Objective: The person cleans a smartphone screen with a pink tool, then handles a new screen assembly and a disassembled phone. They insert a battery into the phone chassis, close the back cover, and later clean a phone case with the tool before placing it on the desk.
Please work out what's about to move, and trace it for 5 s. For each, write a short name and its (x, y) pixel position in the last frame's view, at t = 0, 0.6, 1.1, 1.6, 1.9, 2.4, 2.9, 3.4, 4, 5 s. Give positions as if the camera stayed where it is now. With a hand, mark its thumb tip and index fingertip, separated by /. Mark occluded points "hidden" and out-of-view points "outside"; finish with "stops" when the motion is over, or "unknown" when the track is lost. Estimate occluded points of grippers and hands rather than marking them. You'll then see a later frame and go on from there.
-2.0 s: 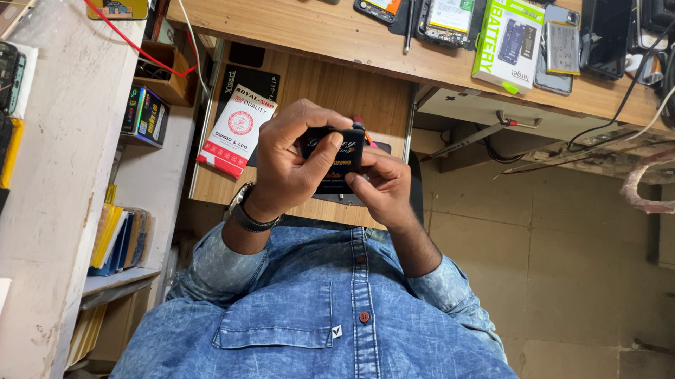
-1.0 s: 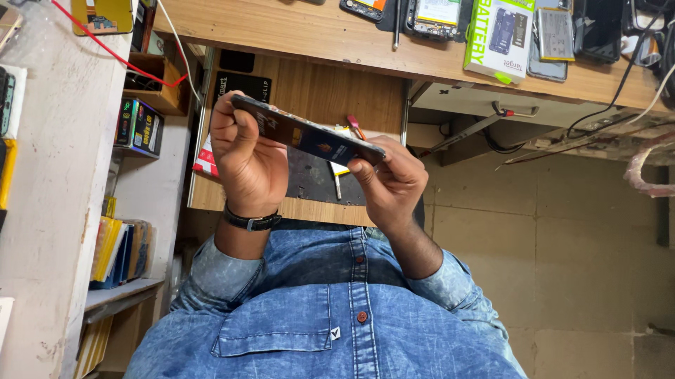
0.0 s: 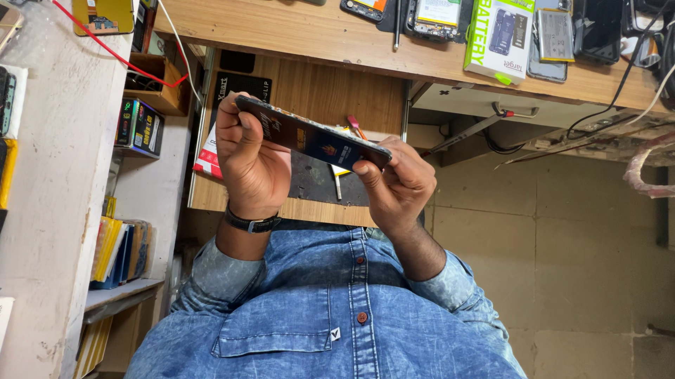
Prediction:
black smartphone with open back: (312, 136) (315, 134) (317, 136) (323, 141) (291, 140) (288, 128) (317, 127) (319, 131) stops
left hand: (248, 117)/(240, 100) (252, 120)/(242, 105) (253, 124)/(242, 107) (258, 145)/(249, 128) (242, 118)/(251, 90) (237, 103)/(308, 96) (299, 110)/(300, 92) (308, 116)/(310, 97) stops
right hand: (354, 164)/(363, 154) (370, 155)/(368, 147) (371, 156)/(369, 148) (379, 151)/(370, 140) (336, 176)/(338, 166) (306, 190)/(317, 157) (329, 155)/(324, 150) stops

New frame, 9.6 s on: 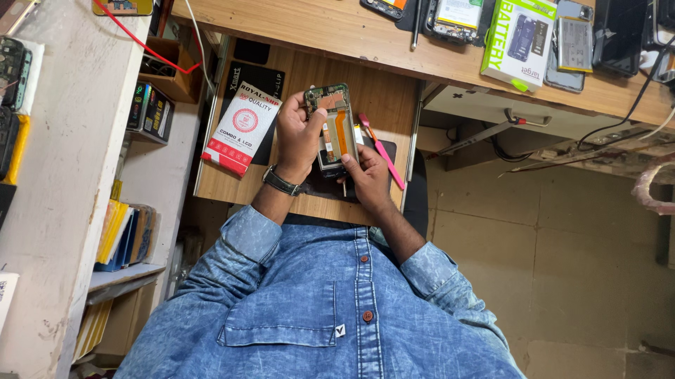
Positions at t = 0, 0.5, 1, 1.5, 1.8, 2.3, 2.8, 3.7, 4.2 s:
black smartphone with open back: (333, 130) (334, 130) (333, 131) (337, 128) (336, 129) (322, 128) (306, 125) (313, 127) (321, 128)
phone battery with yellow edges: (359, 137) (359, 137) (359, 137) (359, 137) (359, 137) (359, 137) (347, 144) (372, 135) (329, 141)
left hand: (323, 109)/(318, 96) (324, 117)/(320, 95) (323, 119)/(319, 96) (334, 128)/(334, 110) (328, 117)/(335, 118) (289, 116)/(337, 116) (270, 117)/(314, 107) (282, 116)/(328, 114) (291, 118)/(327, 114)
right hand: (345, 155)/(339, 147) (346, 156)/(341, 148) (346, 156)/(342, 147) (348, 154)/(343, 145) (348, 155)/(343, 144) (347, 154)/(346, 146) (338, 163)/(361, 130) (388, 135)/(366, 122) (342, 144)/(345, 134)

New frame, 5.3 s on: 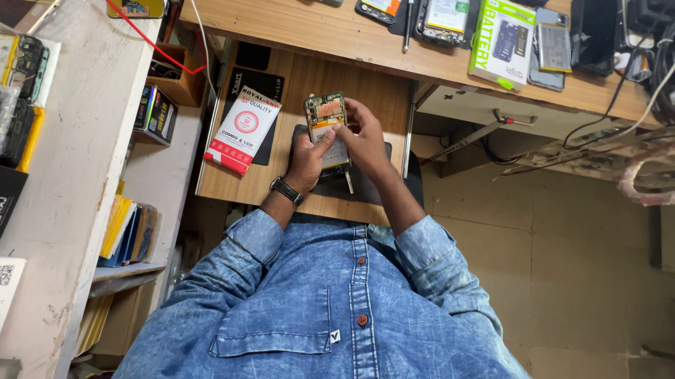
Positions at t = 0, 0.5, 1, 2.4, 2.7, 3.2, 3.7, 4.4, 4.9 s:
black smartphone with open back: (329, 135) (330, 138) (331, 140) (320, 139) (324, 151) (329, 156) (329, 155) (326, 147) (325, 147)
left hand: (331, 131)/(340, 126) (332, 134)/(340, 131) (333, 137)/(341, 134) (309, 133)/(332, 128) (323, 137)/(325, 130) (328, 140)/(328, 135) (331, 141)/(331, 135) (327, 133)/(326, 129) (326, 133)/(326, 126)
right hand: (335, 124)/(339, 99) (333, 121)/(333, 105) (335, 122)/(334, 109) (318, 175)/(329, 135) (336, 166)/(333, 144) (351, 155)/(346, 155) (347, 154)/(346, 154) (342, 146)/(338, 148) (342, 146)/(338, 147)

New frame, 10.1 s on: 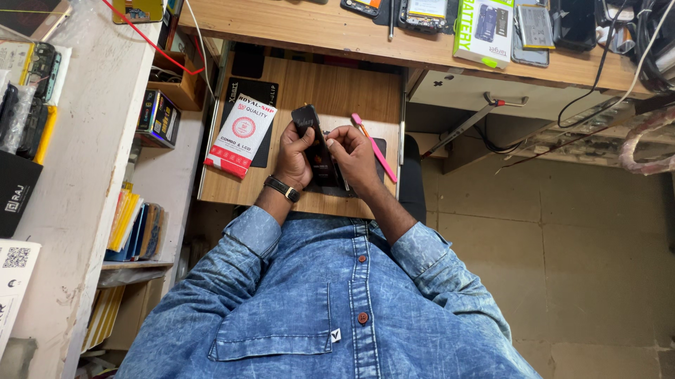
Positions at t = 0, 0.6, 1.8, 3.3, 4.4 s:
black smartphone with open back: (313, 145) (314, 146) (314, 146) (322, 146) (340, 110)
left hand: (312, 127)/(312, 123) (312, 127)/(312, 124) (307, 129)/(308, 123) (319, 128)/(318, 117) (335, 89)/(347, 89)
right hand: (329, 141)/(329, 137) (329, 141)/(329, 138) (336, 147)/(330, 143) (321, 164)/(326, 145) (343, 119)/(341, 109)

